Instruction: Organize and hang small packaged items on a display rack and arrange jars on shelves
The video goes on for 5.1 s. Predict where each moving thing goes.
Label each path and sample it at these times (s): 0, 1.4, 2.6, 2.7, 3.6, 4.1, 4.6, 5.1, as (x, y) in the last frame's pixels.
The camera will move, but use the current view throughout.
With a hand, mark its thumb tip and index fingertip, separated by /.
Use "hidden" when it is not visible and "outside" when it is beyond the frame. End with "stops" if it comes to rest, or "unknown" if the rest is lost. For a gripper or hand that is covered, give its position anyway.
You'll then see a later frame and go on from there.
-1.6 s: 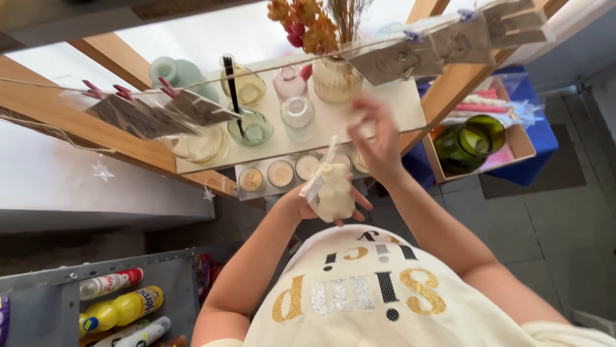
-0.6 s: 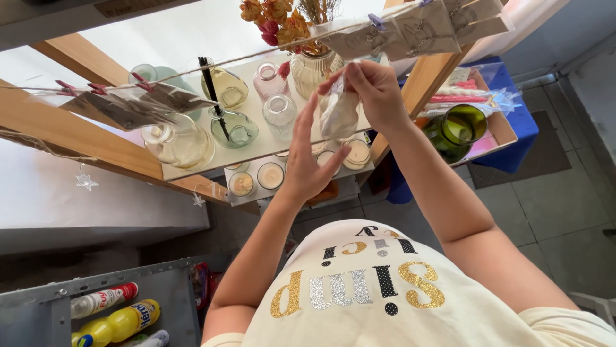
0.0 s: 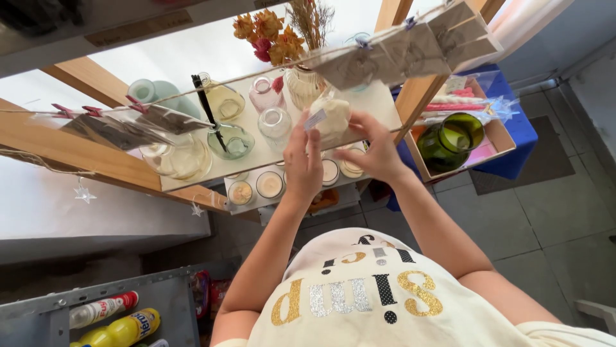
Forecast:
bagged cream figure candle with label: (330, 116) (324, 157) (329, 171) (330, 166) (324, 184) (314, 202) (300, 219) (313, 227)
left hand: (315, 130)/(315, 116) (340, 188)/(316, 167) (306, 183)/(302, 181) (314, 196)/(309, 181) (294, 198)/(299, 173) (309, 182)/(329, 174) (321, 196)/(328, 187) (305, 203)/(314, 202)
right hand: (331, 146)/(342, 111) (330, 178)/(334, 163) (334, 194)/(338, 185) (332, 192)/(337, 170) (330, 207)/(335, 198) (318, 224)/(324, 188) (320, 227)/(312, 199) (342, 218)/(330, 203)

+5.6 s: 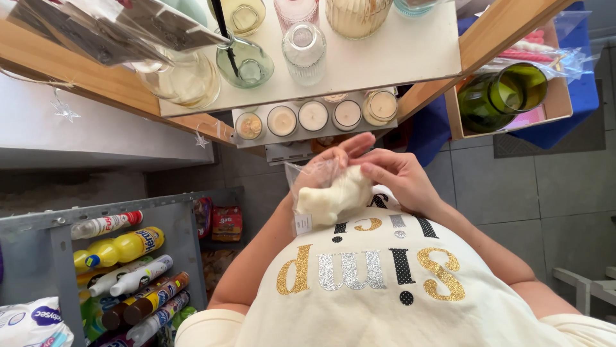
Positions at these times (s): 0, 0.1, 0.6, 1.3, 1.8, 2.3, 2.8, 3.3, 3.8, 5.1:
bagged cream figure candle with label: (333, 196) (335, 200) (328, 185) (342, 153) (344, 163) (343, 168) (344, 166) (380, 90) (366, 41) (365, 48)
left hand: (339, 163)/(345, 167) (341, 169)/(347, 167) (324, 146)/(349, 132) (278, 139)/(328, 136) (313, 139)/(330, 137) (330, 165)/(328, 148) (308, 142)/(326, 133) (349, 72)/(359, 82) (324, 119)/(323, 91) (430, 156)/(437, 155)
right hand: (363, 165)/(353, 165) (360, 171)/(351, 168) (349, 158)/(347, 158) (367, 135)/(362, 141) (368, 152)/(361, 148) (373, 150)/(366, 144) (371, 143)/(356, 130) (357, 123)/(374, 92) (356, 79)/(363, 36) (514, 84)/(541, 79)

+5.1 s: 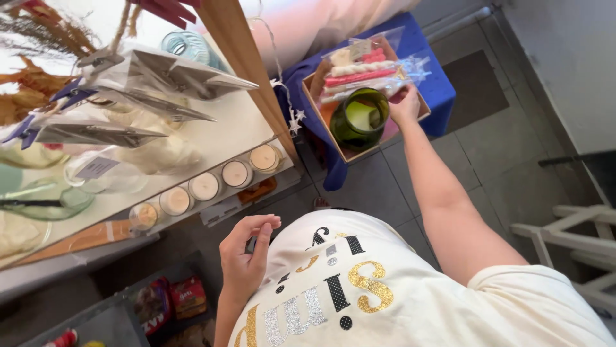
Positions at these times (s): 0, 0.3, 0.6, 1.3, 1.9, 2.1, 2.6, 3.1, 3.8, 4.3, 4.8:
cream textured block candle: hidden hidden hidden (376, 150) (244, 124) stops
bagged pink bubble candle: (373, 57) (373, 57) (373, 57) (373, 57) (373, 57) (373, 57) (373, 57) (373, 57) (401, 22) (325, 147) (228, 307)
left hand: (264, 226)/(274, 221) (254, 229)/(263, 222) (247, 232)/(255, 224) (202, 251)/(211, 248) (148, 284)/(159, 281) (145, 284)/(157, 281) (201, 252)/(212, 249) (303, 213)/(310, 207) (303, 210)/(308, 205) (278, 230)/(283, 217) (238, 327)/(228, 274)
right hand: (380, 97)/(402, 86) (382, 88)/(406, 84) (392, 91)/(408, 86) (358, 165)/(390, 157) (209, 150)/(253, 136) (202, 156)/(252, 141) (377, 125)/(387, 124) (384, 44)/(385, 28) (420, 0)/outside unknown

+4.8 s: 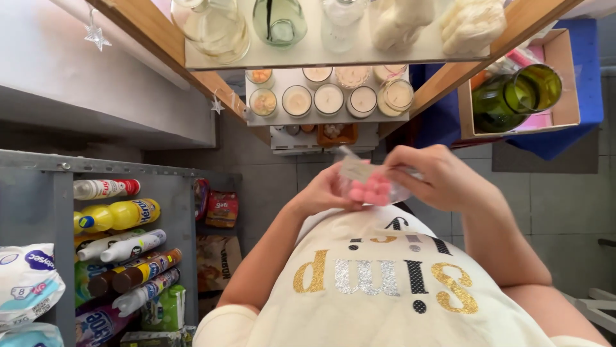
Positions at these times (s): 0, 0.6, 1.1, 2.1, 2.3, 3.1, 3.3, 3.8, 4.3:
bagged pink bubble candle: (370, 190) (302, 206) (301, 197) (302, 198) (300, 196) (289, 198) (283, 198) (284, 198) (284, 193)
glass jar candle with yellow-orange topping: (263, 101) (263, 101) (263, 101) (263, 101) (263, 101) (263, 101) (263, 101) (263, 101) (253, 73)
glass jar candle with peach wax: (296, 100) (296, 100) (296, 100) (296, 100) (295, 97) (291, 70) stops
glass jar candle with white wax: (328, 98) (328, 98) (328, 98) (325, 82) stops
left hand: (365, 213)/(370, 165) (304, 230)/(290, 188) (302, 221)/(285, 185) (302, 219)/(287, 184) (301, 219)/(285, 183) (291, 218)/(274, 187) (285, 216)/(267, 188) (287, 217)/(268, 188) (280, 211)/(270, 185)
right hand: (388, 176)/(389, 175) (309, 84)/(322, 56) (320, 71)/(325, 44) (322, 111)/(310, 69) (301, 120)/(286, 80) (251, 81)/(257, 61) (239, 76)/(243, 55) (264, 98)/(256, 69) (255, 93)/(249, 58)

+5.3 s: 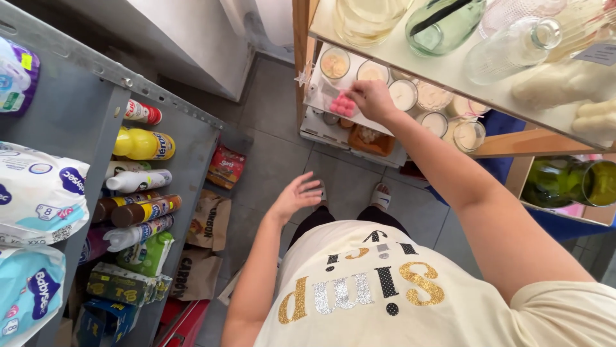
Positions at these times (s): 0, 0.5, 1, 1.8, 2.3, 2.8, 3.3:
small bagged cream candle: hidden hidden hidden outside (589, 128) outside outside
left hand: (319, 203)/(310, 172) (326, 210)/(322, 183) (432, 212)/(437, 211) (541, 241)/(543, 236) (530, 238)/(533, 230) (539, 240)/(539, 233) (472, 214)/(476, 205)
right hand: (342, 95)/(347, 97) (376, 124)/(377, 120) (492, 203)/(492, 199) outside (600, 120)/(596, 120) outside outside

